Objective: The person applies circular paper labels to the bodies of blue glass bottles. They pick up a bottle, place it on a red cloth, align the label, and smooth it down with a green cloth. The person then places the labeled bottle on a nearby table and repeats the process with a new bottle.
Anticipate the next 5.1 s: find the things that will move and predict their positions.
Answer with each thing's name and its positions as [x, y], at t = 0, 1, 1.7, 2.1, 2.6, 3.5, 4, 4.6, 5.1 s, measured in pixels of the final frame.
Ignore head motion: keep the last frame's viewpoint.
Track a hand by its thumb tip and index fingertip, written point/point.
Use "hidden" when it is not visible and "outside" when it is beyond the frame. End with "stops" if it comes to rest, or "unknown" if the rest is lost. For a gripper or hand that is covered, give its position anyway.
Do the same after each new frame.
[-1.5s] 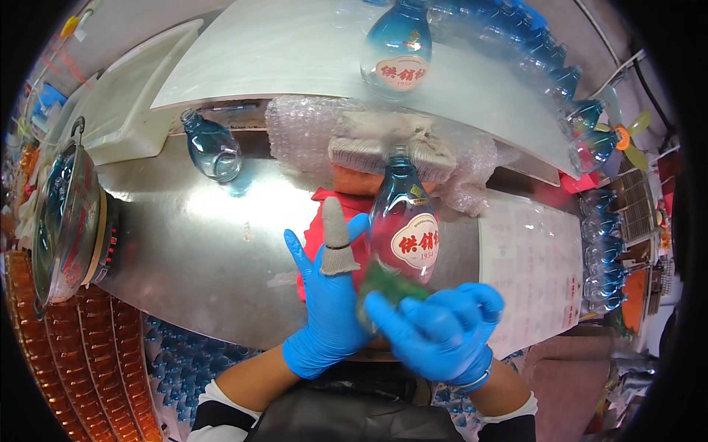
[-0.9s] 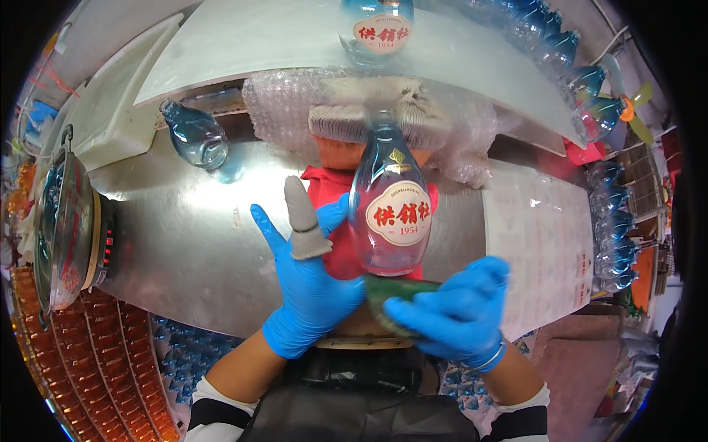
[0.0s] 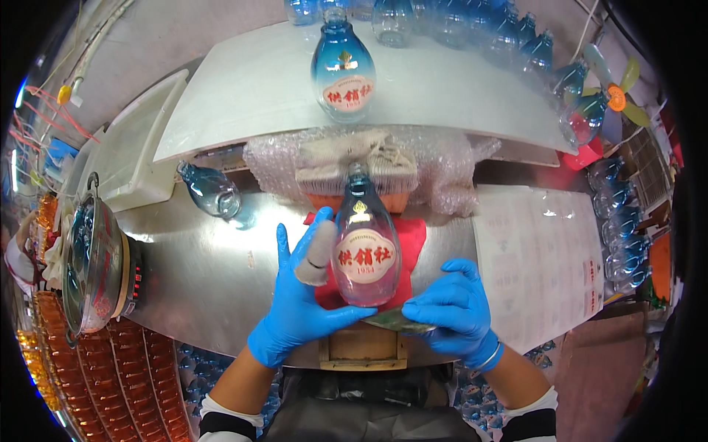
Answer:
blue glass bottle: [364, 245] [349, 279] [566, 427] outside outside hidden hidden hidden hidden
blue glass bottle: [210, 191] [210, 191] [217, 178] hidden hidden [305, 205] [344, 229] [342, 242] [366, 240]
green smoothing cloth: [398, 320] [417, 305] outside outside outside outside [515, 435] [577, 343] [511, 321]
round paper label with red characters: hidden hidden [591, 297] [591, 297] [591, 297] [591, 297] [591, 297] [556, 294] [484, 286]
left hand: [371, 310]/[336, 223] [259, 231]/[244, 178] [217, 173]/[211, 160] [336, 176]/[318, 142] [389, 251]/[390, 257] [286, 152]/[290, 151] [336, 222]/[313, 177] [365, 293]/[315, 216] [373, 294]/[335, 216]
right hand: [415, 315]/[408, 303] [350, 262]/[368, 239] outside outside outside outside [580, 327]/[570, 333] [589, 318]/[584, 315] [499, 298]/[500, 280]

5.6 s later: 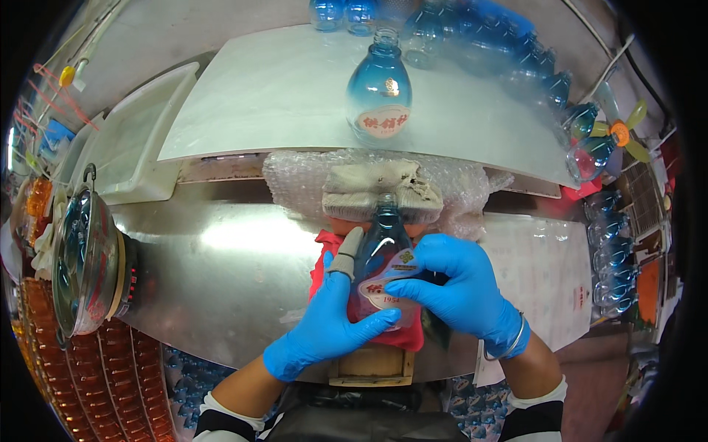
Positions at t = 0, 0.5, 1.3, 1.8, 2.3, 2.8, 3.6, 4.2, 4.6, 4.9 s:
green smoothing cloth: [435, 326] [417, 356] [436, 342] [428, 345] [429, 340] [455, 308] [374, 333] [422, 324] [433, 317] [387, 332]
round paper label with red characters: [385, 291] [390, 286] [388, 277] [393, 268] [390, 270] [391, 265] [397, 270] [386, 278] [391, 282] [390, 287]
left hand: [396, 319]/[357, 236] [389, 250]/[382, 232] [366, 275]/[365, 226] [373, 304]/[360, 233] [370, 296]/[361, 233] [372, 301]/[356, 234] [381, 315]/[347, 242] [381, 322]/[340, 234] [377, 263]/[376, 226] [390, 254]/[387, 236]
right hand: [397, 284]/[404, 265] [396, 308]/[418, 306] [422, 293]/[424, 296] [407, 298]/[420, 299] [411, 292]/[418, 300] [485, 274]/[455, 275] [385, 356]/[369, 351] [433, 339]/[417, 342] [443, 332]/[432, 336] [407, 347]/[389, 350]

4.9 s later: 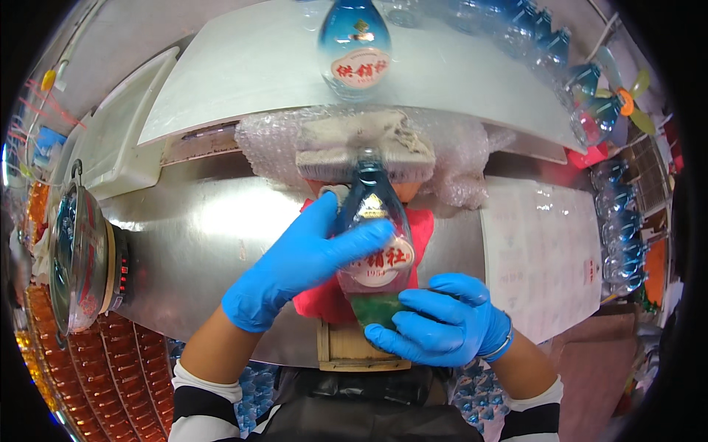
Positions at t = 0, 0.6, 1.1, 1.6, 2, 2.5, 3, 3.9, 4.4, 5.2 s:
green smoothing cloth: [378, 311] [389, 248] [477, 191] [438, 306] [432, 291] [446, 300] [433, 296] [441, 307] [426, 307] [427, 311]
left hand: [376, 219]/[374, 201] [359, 177]/[388, 198] [352, 248]/[349, 199] [356, 253]/[353, 201] [355, 237]/[353, 193] [344, 240]/[347, 204] [399, 309]/[351, 222] [394, 308]/[337, 221] [390, 306]/[332, 220] [346, 239]/[341, 198]
right hand: [402, 327]/[380, 332] [379, 263]/[376, 237] [497, 148]/[479, 167] [400, 252]/[424, 249] [401, 245]/[422, 243] [400, 248]/[420, 246] [401, 225]/[412, 243] [398, 250]/[408, 249] [392, 253]/[409, 253] [395, 243]/[414, 254]

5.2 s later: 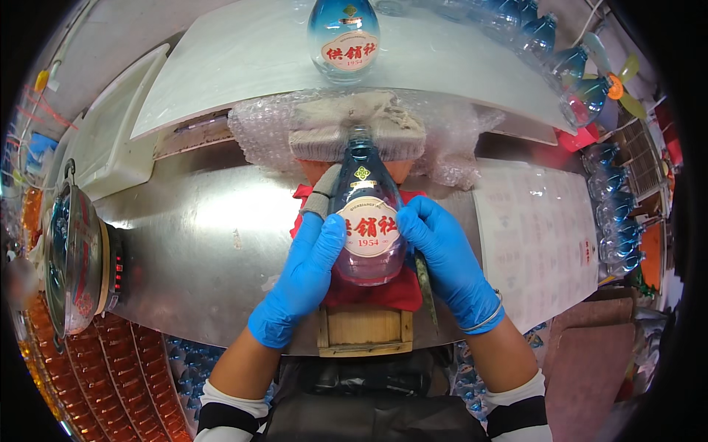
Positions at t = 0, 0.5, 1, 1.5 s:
green smoothing cloth: [426, 290] [413, 305] [427, 286] [435, 282]
right hand: [390, 221]/[410, 232] [387, 245]/[409, 241] [398, 217]/[407, 229] [402, 208]/[410, 225]

